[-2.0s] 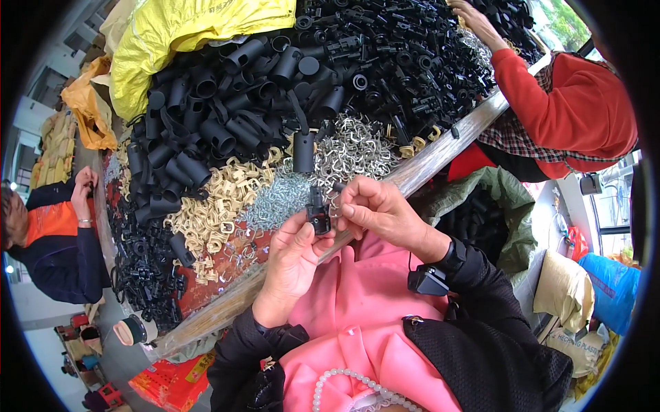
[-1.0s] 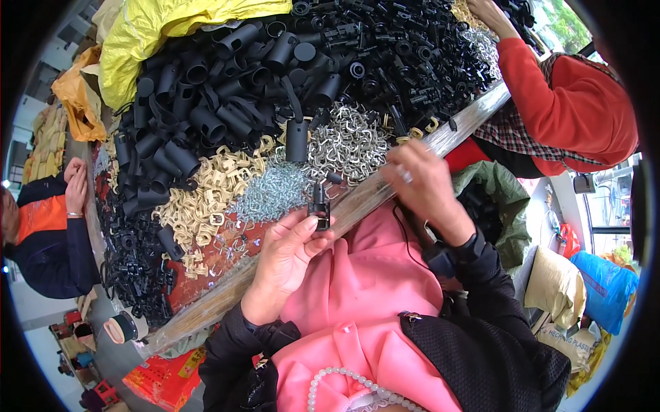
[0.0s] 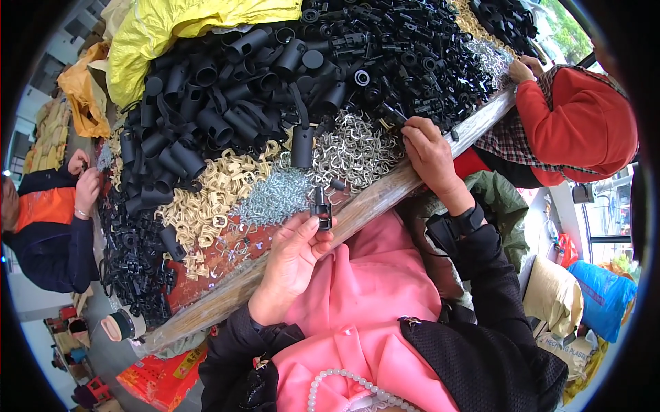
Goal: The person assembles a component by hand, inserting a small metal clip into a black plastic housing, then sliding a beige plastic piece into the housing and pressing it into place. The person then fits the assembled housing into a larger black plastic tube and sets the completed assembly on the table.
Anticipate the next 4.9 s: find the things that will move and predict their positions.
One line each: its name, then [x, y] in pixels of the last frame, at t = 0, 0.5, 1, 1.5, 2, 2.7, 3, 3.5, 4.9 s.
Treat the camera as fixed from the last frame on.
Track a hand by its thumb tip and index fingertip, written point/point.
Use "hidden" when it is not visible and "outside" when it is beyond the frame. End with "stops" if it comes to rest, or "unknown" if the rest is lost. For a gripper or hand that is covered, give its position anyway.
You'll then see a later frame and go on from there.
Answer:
black plastic housing: [321, 209] [340, 209] [341, 229] [330, 219] [324, 213] [322, 214] [325, 210] [334, 206] [352, 244]
beige plastic piece: [379, 188] [361, 208] [341, 230] [328, 227] [323, 220] [321, 222] [324, 218] [333, 216] [350, 254]
small black plastic peg: hidden hidden hidden hidden hidden hidden [375, 164] [341, 224] hidden
left hand: [311, 223]/[319, 215] [329, 222]/[338, 212] [329, 230]/[339, 219] [318, 227]/[331, 222] [314, 221]/[325, 215] [312, 224]/[321, 217] [316, 221]/[325, 214] [326, 221]/[336, 211] [349, 255]/[351, 228]
right hand: [410, 139]/[406, 128] [366, 190]/[360, 178] [339, 222]/[321, 208] [356, 198]/[354, 179] [396, 145]/[403, 142] [399, 137]/[401, 135] [380, 158]/[374, 158] [344, 222]/[342, 210] [363, 200]/[363, 192]

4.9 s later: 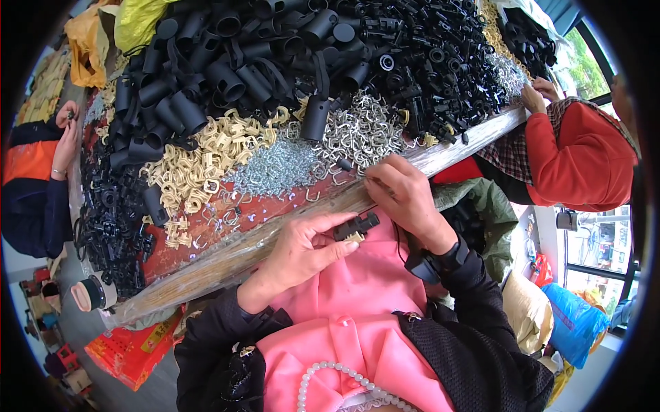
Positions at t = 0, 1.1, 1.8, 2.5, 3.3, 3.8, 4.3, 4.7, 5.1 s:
black plastic housing: [355, 228] [320, 183] [329, 189] [289, 182] [323, 216] hidden hidden hidden hidden
beige plastic piece: [354, 238] [320, 194] [329, 201] [285, 194] [323, 212] hidden hidden hidden hidden
small black plastic peg: [344, 165] [344, 188] hidden hidden hidden hidden hidden hidden hidden
black plastic tube with strap: [315, 118] [315, 118] [315, 118] [335, 134] [354, 217] [354, 222] [412, 224] hidden hidden
left hand: [352, 239]/[355, 211] [316, 199]/[317, 179] [318, 201]/[331, 194] [278, 195]/[287, 180] [326, 218]/[329, 199] [342, 224]/[332, 189] [331, 230]/[324, 188] [147, 242]/[132, 232] [127, 243]/[129, 228]
right hand: [369, 184]/[371, 176] [350, 186]/[345, 181] [335, 197]/[335, 184] [341, 152]/[328, 114] [365, 193]/[348, 200] [354, 228]/[358, 176] [415, 237]/[407, 202] [484, 230]/[492, 219] [438, 181]/[439, 167]

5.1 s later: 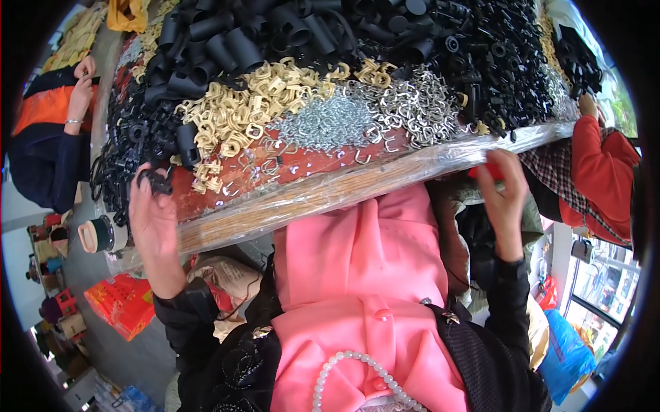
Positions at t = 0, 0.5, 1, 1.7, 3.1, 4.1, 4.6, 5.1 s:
black plastic housing: [157, 182] [341, 161] [347, 157] [377, 169] [374, 178] [377, 136] [368, 129] [365, 128]
left hand: [149, 180]/[154, 164] [319, 148]/[328, 151] [327, 155]/[345, 150] [364, 175]/[378, 165] [360, 185]/[376, 180] [361, 149]/[376, 137] [352, 140]/[370, 131] [346, 138]/[367, 133]
right hand: [485, 170]/[489, 156] [393, 150]/[394, 143] [394, 143]/[397, 140] [385, 187]/[383, 177] [423, 122]/[426, 117] [402, 146]/[391, 146] [391, 157]/[380, 145] [393, 153]/[393, 142]

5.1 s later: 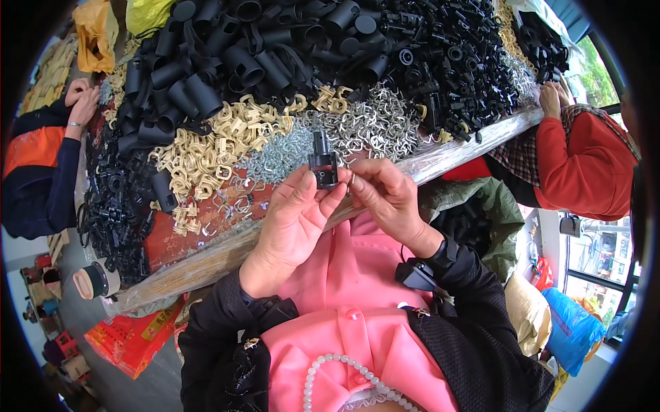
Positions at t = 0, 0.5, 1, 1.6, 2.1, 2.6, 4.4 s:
black plastic housing: [323, 162] [325, 166] [329, 178] [340, 184] [344, 187] [351, 196] [318, 190]
small metal clip: [346, 173] [352, 161] [347, 178] [347, 196] hidden hidden hidden
beige plastic piece: [444, 136] [444, 136] [444, 136] [444, 136] [444, 136] hidden [316, 201]
left hand: [306, 175]/[327, 165] [312, 182]/[328, 168] [310, 193]/[329, 174] [326, 197]/[339, 181] [332, 198]/[345, 189] [339, 205]/[350, 195] [311, 205]/[320, 194]
right hand: [355, 179]/[354, 168] [358, 170]/[358, 171] [356, 176]/[357, 179] [359, 195]/[366, 190] [356, 204]/[358, 196] [446, 135]/[453, 133] [412, 110]/[408, 102]

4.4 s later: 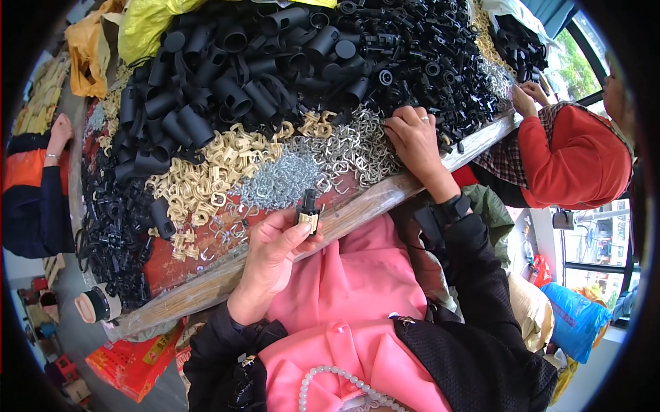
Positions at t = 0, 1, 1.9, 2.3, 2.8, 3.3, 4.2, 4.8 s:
black plastic housing: [308, 212] [324, 199] [312, 213] [287, 199] [276, 203] [306, 201] [328, 219] [321, 220]
beige plastic piece: [307, 221] [326, 204] [308, 207] [299, 209] [276, 215] [299, 206] [329, 217] [328, 215]
black plastic tube with strap: hidden hidden hidden [254, 106] [271, 97] [436, 117] [359, 220] [347, 217]
left hand: [303, 226]/[311, 216] [320, 211]/[328, 198] [303, 212]/[318, 206] [276, 212]/[288, 198] [267, 217]/[270, 198] [293, 209]/[297, 192] [326, 218]/[329, 204] [321, 215]/[323, 205]
right hand: [394, 128]/[390, 120] [343, 219]/[336, 204] [317, 216]/[313, 201] [287, 136]/[282, 117] [276, 110]/[278, 78] [452, 102]/[430, 90] [357, 185]/[340, 192] [344, 178]/[334, 183]

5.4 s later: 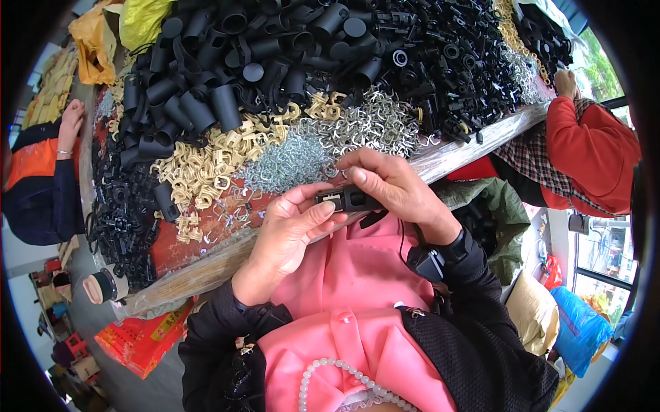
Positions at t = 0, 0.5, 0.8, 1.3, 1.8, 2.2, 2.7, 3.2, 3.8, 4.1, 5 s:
black plastic housing: [330, 201] [332, 199] [334, 200] [339, 205] [342, 210] [340, 216] hidden hidden hidden hidden hidden
beige plastic piece: [331, 201] [333, 197] [337, 198] [335, 203] [337, 210] [344, 213] hidden hidden hidden hidden hidden
black plastic tube with strap: [362, 199] [358, 206] [359, 207] [381, 205] [389, 205] [366, 218] [371, 242] hidden hidden hidden hidden
left hand: [326, 203]/[329, 187] [327, 204]/[328, 187] [329, 202]/[330, 188] [328, 204]/[332, 190] [330, 207]/[336, 196] [345, 217]/[349, 203] [349, 214]/[356, 201] [292, 201]/[306, 182] [326, 231]/[360, 163] [335, 258]/[373, 164] [363, 235]/[372, 187]
right hand: [358, 168]/[344, 165] [343, 208]/[336, 181] [345, 208]/[335, 185] [374, 175]/[359, 159] [397, 166]/[372, 160] [366, 184]/[353, 184] [360, 280]/[339, 211] [501, 215]/[498, 211] [346, 285]/[331, 250] [354, 291]/[341, 257] [344, 278]/[337, 233]

